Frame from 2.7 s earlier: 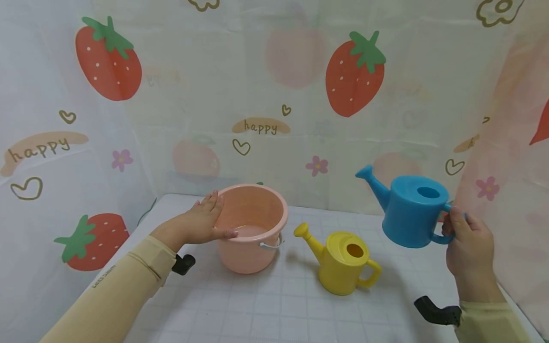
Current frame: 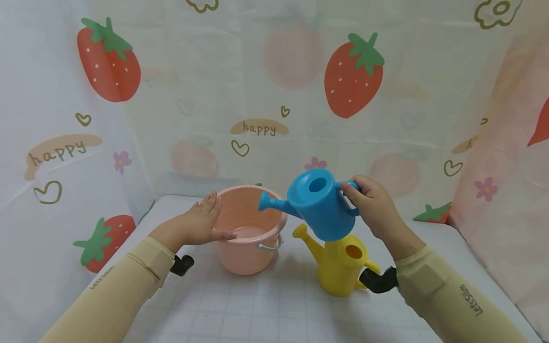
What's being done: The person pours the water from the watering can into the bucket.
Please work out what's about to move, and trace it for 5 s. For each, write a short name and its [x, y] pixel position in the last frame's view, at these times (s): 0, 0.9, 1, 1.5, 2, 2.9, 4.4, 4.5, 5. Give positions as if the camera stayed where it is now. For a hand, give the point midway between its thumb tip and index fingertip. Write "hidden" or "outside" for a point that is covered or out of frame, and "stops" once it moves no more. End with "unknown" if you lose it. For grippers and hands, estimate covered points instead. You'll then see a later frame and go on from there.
right hand: [334, 188] [327, 190] stops

